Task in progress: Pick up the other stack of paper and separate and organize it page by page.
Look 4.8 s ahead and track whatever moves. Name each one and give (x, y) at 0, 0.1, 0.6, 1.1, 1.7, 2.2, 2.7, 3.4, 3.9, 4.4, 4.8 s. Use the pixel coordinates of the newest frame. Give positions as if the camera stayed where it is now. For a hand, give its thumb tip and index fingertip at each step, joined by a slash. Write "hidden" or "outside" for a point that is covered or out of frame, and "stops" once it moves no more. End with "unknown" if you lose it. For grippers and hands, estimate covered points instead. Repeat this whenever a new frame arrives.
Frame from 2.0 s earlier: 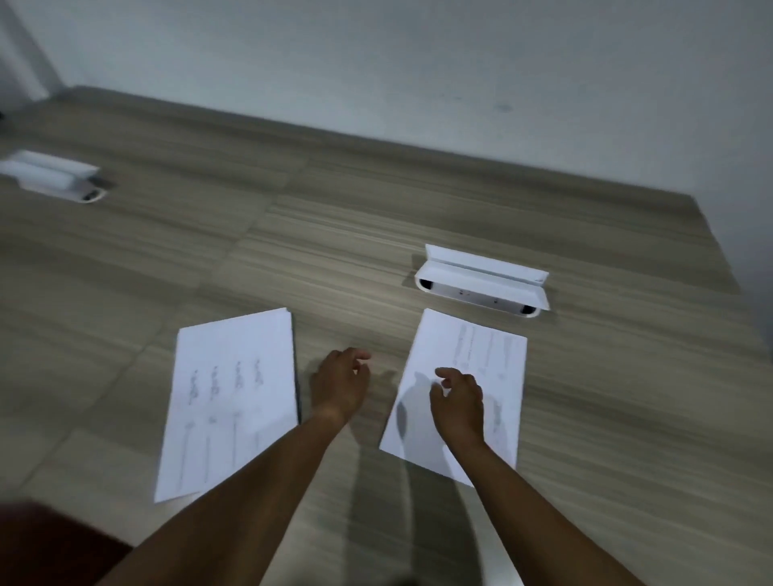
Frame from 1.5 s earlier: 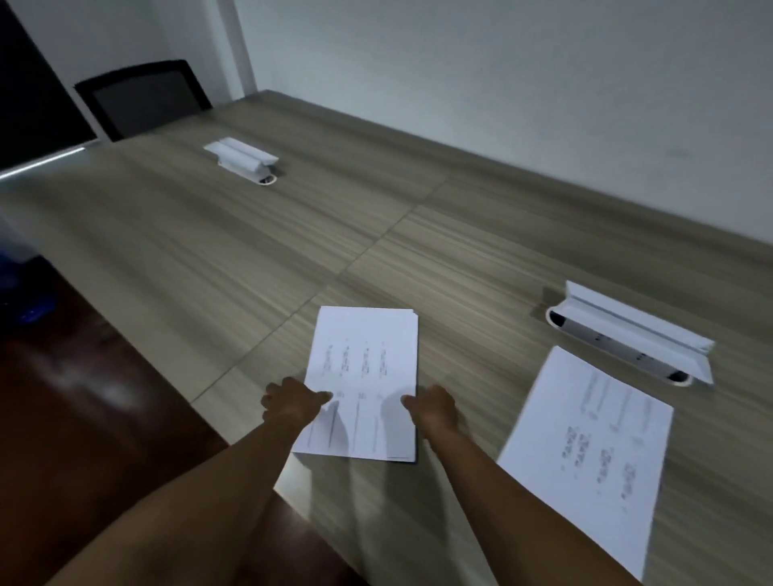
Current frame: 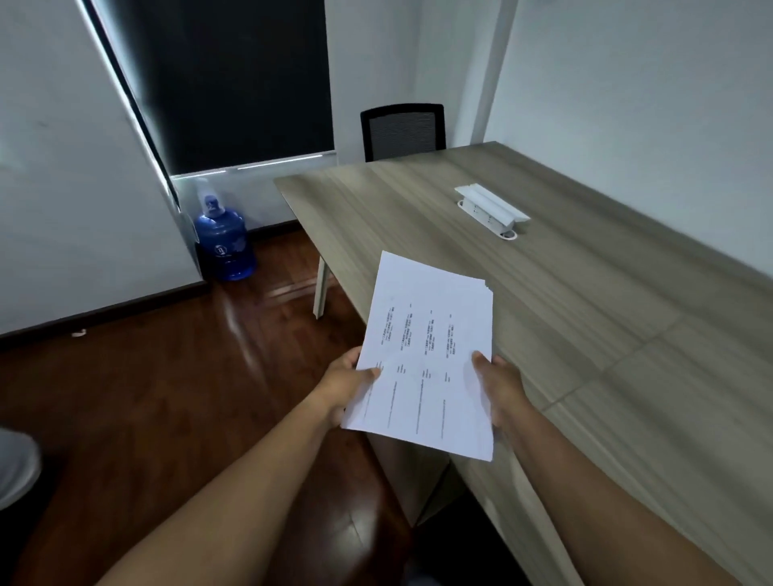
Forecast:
stack of printed white paper: (426, 354) (407, 337) (364, 237) (359, 198) (374, 176) (417, 186) (415, 172) (421, 174) (423, 172) (422, 161) (430, 171)
left hand: (382, 374)/(383, 356) (367, 359)/(368, 343) (335, 255)/(338, 245) (337, 195)/(342, 197) (361, 169)/(368, 174) (406, 175)/(411, 186) (417, 159)/(422, 174) (419, 160)/(424, 173) (423, 160)/(428, 173) (421, 148)/(428, 161) (427, 155)/(433, 168)
right hand: (477, 356)/(470, 359) (458, 336)/(451, 338) (400, 239)/(395, 240) (388, 195)/(383, 203) (395, 184)/(394, 202) (441, 203)/(438, 209) (446, 239)/(440, 241) (436, 189)/(431, 208) (442, 209)/(440, 212) (443, 232)/(455, 240) (448, 187)/(445, 198)

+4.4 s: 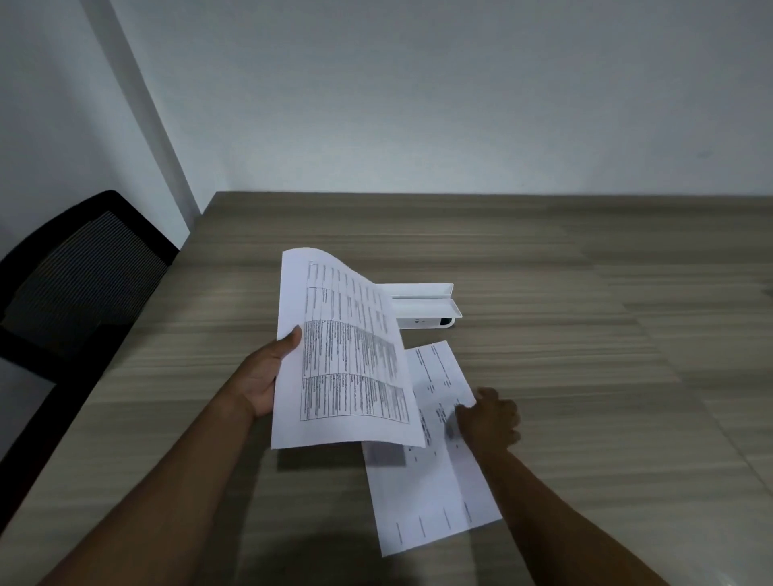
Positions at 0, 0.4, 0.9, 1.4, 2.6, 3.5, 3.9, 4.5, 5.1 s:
stack of printed white paper: (343, 354) (379, 360) (322, 354) (341, 357) (319, 354) (363, 362) (365, 364) (368, 366) (333, 360)
left hand: (305, 333)/(324, 336) (335, 336)/(352, 341) (304, 331)/(320, 338) (304, 332)/(323, 336) (288, 332)/(308, 336) (310, 333)/(332, 337) unknown
right hand: (459, 410)/(474, 402) (423, 355)/(426, 370) (448, 387)/(446, 394) (439, 371)/(441, 388) (455, 425)/(458, 432) (414, 363)/(410, 370) (458, 421)/(458, 423) (410, 363)/(408, 374) (457, 413)/(455, 413)

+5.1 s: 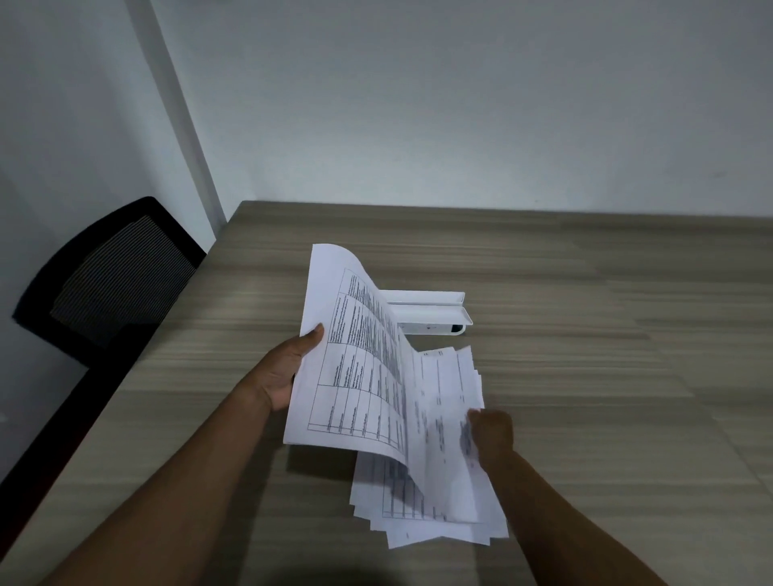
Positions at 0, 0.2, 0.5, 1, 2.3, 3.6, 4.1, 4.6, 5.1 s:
stack of printed white paper: (350, 356) (359, 357) (377, 362) (349, 354) (355, 360) (374, 370) (375, 372) (365, 367) (393, 376)
left hand: (327, 330)/(344, 336) (325, 328)/(342, 334) (344, 334)/(361, 340) (336, 332)/(353, 337) (334, 331)/(348, 339) (340, 337)/(357, 345) (354, 336)/(368, 346) (340, 335)/(357, 344) (357, 340)/(372, 352)
right hand: (466, 414)/(464, 415) (471, 424)/(482, 430) (426, 363)/(420, 383) (454, 401)/(457, 393) (472, 422)/(472, 431) (454, 388)/(453, 399) (441, 389)/(444, 401) (469, 418)/(477, 420) (445, 371)/(451, 390)

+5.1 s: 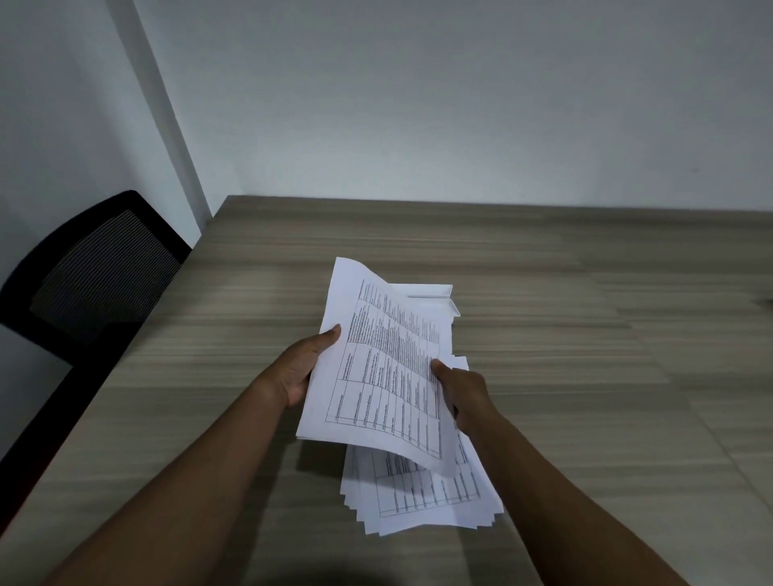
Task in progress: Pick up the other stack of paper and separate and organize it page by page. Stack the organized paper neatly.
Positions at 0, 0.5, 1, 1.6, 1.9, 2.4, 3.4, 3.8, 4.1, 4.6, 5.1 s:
stack of printed white paper: (382, 366) (340, 352) (377, 362) (336, 351) (359, 354) (375, 366) (403, 403) (412, 437) (403, 436) (401, 436) (397, 435)
left hand: (345, 331)/(360, 343) (319, 319)/(332, 329) (345, 328)/(360, 339) (323, 324)/(338, 334) (328, 324)/(344, 333) (346, 328)/(356, 344) (368, 382)/(372, 385) (361, 403)/(333, 413) (365, 401)/(339, 414) (356, 407)/(352, 416) (353, 409)/(358, 415)
right hand: (433, 361)/(439, 379) (464, 411)/(460, 424) (410, 360)/(416, 385) (455, 412)/(456, 417) (456, 416)/(457, 425) (415, 369)/(415, 376) (492, 396)/(485, 419) (469, 402)/(484, 419) (438, 404)/(461, 411) (438, 417)/(462, 417) (423, 433)/(427, 437)

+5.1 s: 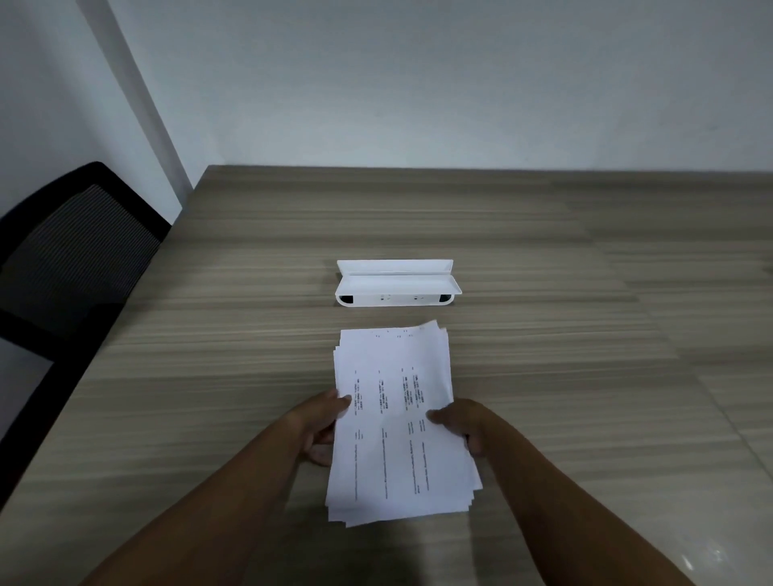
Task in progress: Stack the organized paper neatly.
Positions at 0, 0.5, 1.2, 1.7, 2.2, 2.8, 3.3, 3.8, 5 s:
stack of printed white paper: (397, 423) (400, 330) (394, 338) (398, 345) (397, 347) (399, 345) (393, 360) (406, 405) (406, 406)
left hand: (350, 398)/(355, 404) (365, 341)/(365, 330) (352, 299)/(345, 296) (348, 266)/(346, 266) (370, 320)/(350, 305) (362, 374)/(359, 361) (361, 393)/(357, 379) (378, 423)/(358, 408) (373, 420)/(341, 393)
right hand: (425, 421)/(429, 423) (427, 359)/(423, 343) (429, 345)/(441, 334) (485, 287)/(460, 304) (434, 329)/(441, 319) (424, 375)/(429, 369) (429, 394)/(431, 391) (439, 426)/(455, 408) (440, 418)/(460, 393)

